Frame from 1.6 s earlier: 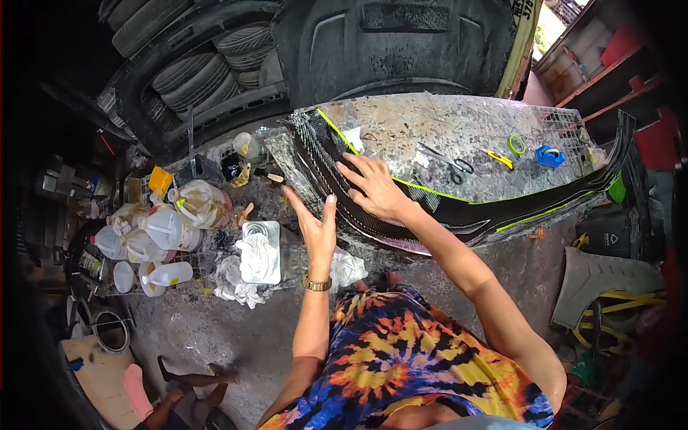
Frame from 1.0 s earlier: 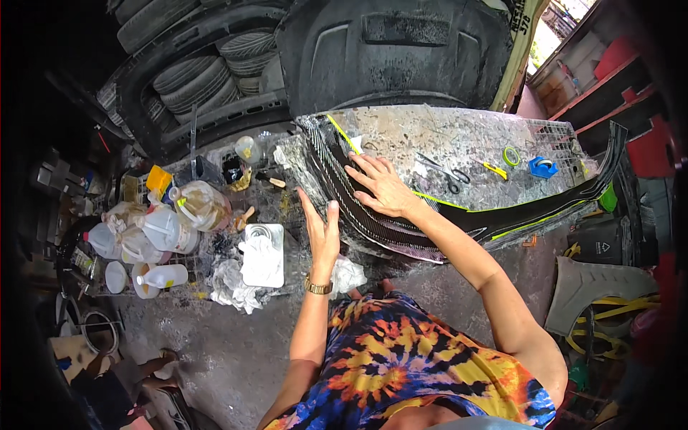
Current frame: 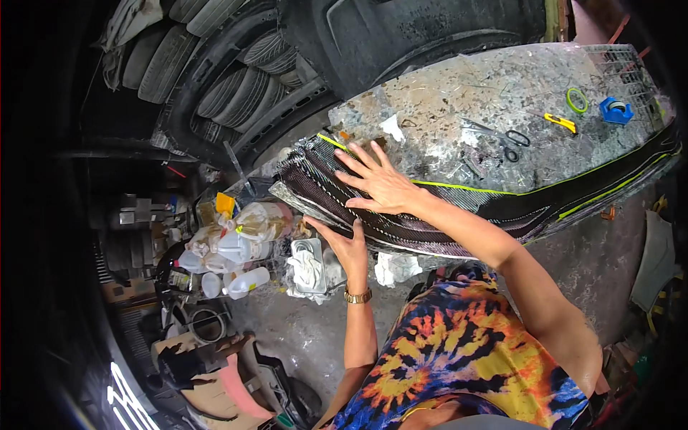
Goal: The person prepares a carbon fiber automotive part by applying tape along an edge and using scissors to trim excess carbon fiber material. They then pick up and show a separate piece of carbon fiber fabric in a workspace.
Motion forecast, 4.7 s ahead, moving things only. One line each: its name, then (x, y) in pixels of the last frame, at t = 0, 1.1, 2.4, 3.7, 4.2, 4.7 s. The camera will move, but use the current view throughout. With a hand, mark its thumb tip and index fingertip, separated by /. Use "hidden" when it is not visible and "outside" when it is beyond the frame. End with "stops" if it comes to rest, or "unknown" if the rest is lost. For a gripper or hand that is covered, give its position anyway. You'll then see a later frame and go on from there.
right hand: (350, 208)/(343, 173) (349, 208)/(339, 175) (341, 169)/(334, 125) (434, 109)/(441, 105) (508, 152)/(513, 134) (518, 147)/(519, 134)

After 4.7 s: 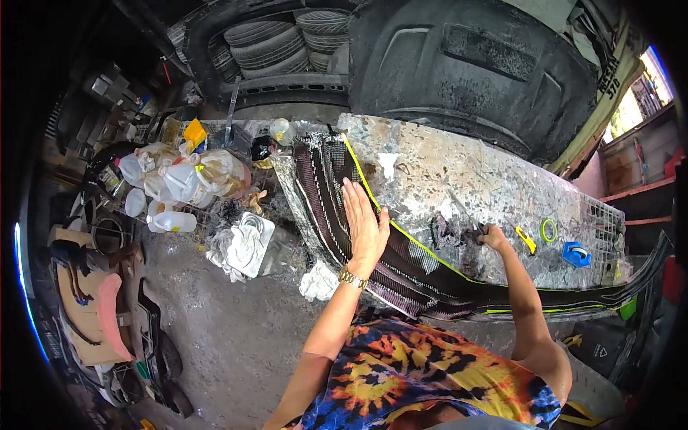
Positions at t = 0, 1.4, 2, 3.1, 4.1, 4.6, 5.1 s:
black-handled scissors: (475, 224) (408, 217) (464, 203) (514, 306) (506, 310) (482, 275) (476, 269)
right hand: (477, 239)/(483, 229) (412, 234)/(429, 230) (458, 217)/(462, 215) (492, 324)/(506, 322) (491, 323)/(504, 314) (475, 278)/(474, 271) (473, 274)/(480, 268)

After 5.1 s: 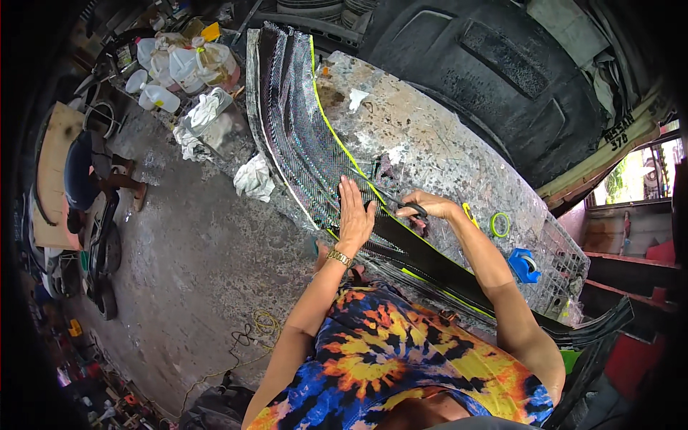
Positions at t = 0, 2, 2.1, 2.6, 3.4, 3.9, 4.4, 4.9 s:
black-handled scissors: (400, 204) (402, 198) (393, 194) (374, 187) (373, 185) (368, 175) (370, 177) (351, 160)
right hand: (398, 215)/(411, 217) (403, 201)/(415, 220) (394, 199)/(409, 215) (368, 196)/(379, 200) (373, 193)/(385, 204) (369, 180)/(383, 199) (375, 184)/(381, 200) (349, 166)/(362, 188)

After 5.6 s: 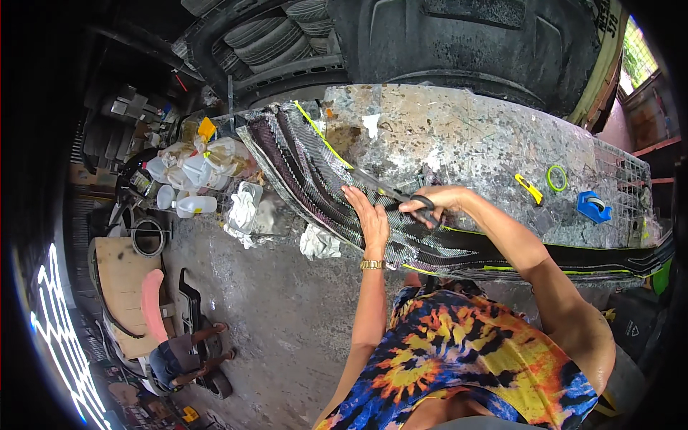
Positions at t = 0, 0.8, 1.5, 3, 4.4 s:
black-handled scissors: (400, 197) (469, 172) stops
left hand: (375, 205)/(349, 185) (354, 243)/(358, 228) (356, 238)/(363, 220) (391, 219)/(417, 188) (378, 249)/(389, 230)
right hand: (402, 205)/(419, 215) (380, 249)/(376, 222) (367, 244)/(371, 222) (364, 242)/(369, 223) (403, 260)/(410, 240)

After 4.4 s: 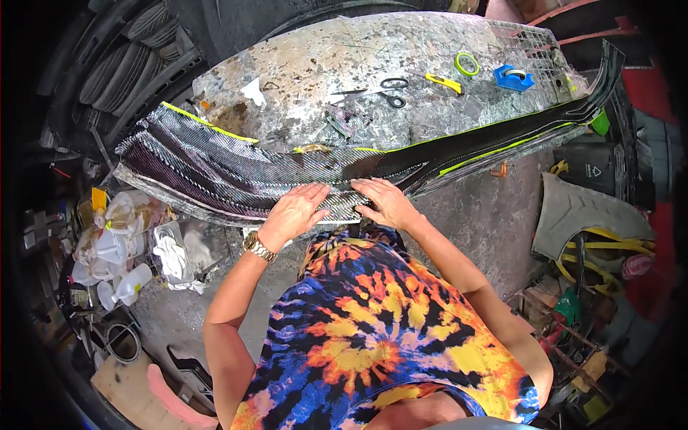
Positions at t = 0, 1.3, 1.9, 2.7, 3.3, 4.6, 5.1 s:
left hand: (328, 212)/(327, 186) (363, 181)/(339, 175) (361, 170)/(334, 170) (363, 173)/(340, 171) (315, 200)/(305, 186) (313, 208)/(320, 217) (296, 203)/(283, 219)
right hand: (359, 208)/(355, 185) (345, 165)/(319, 123) (334, 164)/(300, 123) (293, 159)/(266, 113) (332, 198)/(311, 178) (344, 214)/(318, 199) (347, 219)/(319, 200)

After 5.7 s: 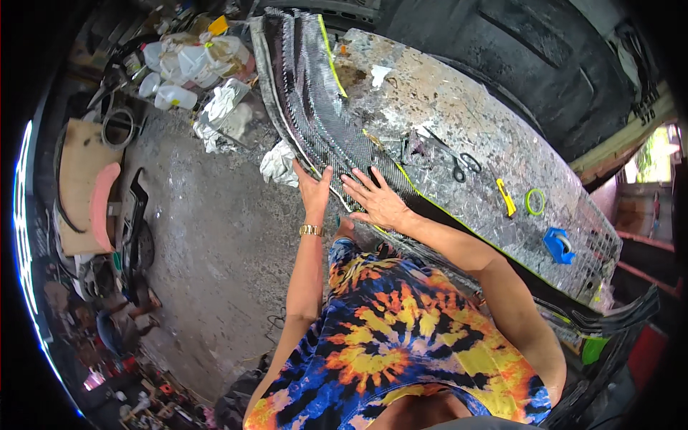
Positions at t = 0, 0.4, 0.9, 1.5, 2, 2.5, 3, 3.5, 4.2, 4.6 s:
black-handled scissors: (454, 155) (454, 155) (454, 155) (454, 155) (454, 155) (454, 155) (453, 151) (492, 144) (423, 344) (447, 378)
carbon fiber fabric scraps: (413, 145) (413, 145) (414, 144) (410, 146) (385, 159) (405, 147) (443, 146) (484, 137) (435, 326) (450, 343)
left hand: (329, 168)/(295, 159) (329, 173)/(295, 162) (327, 173)/(291, 162) (305, 302)/(305, 302) (297, 283)/(296, 279) (294, 292)/(295, 293) (292, 288)/(291, 286) (290, 280)/(292, 281) (385, 301)/(384, 299) (444, 352)/(440, 357)
right hand: (351, 216)/(346, 185) (356, 228)/(352, 194) (419, 142)/(426, 139) (408, 147)/(415, 141) (392, 168)/(396, 153) (402, 154)/(407, 144) (449, 157)/(451, 152) (485, 154)/(496, 146) (425, 340)/(434, 338) (438, 363)/(448, 359)

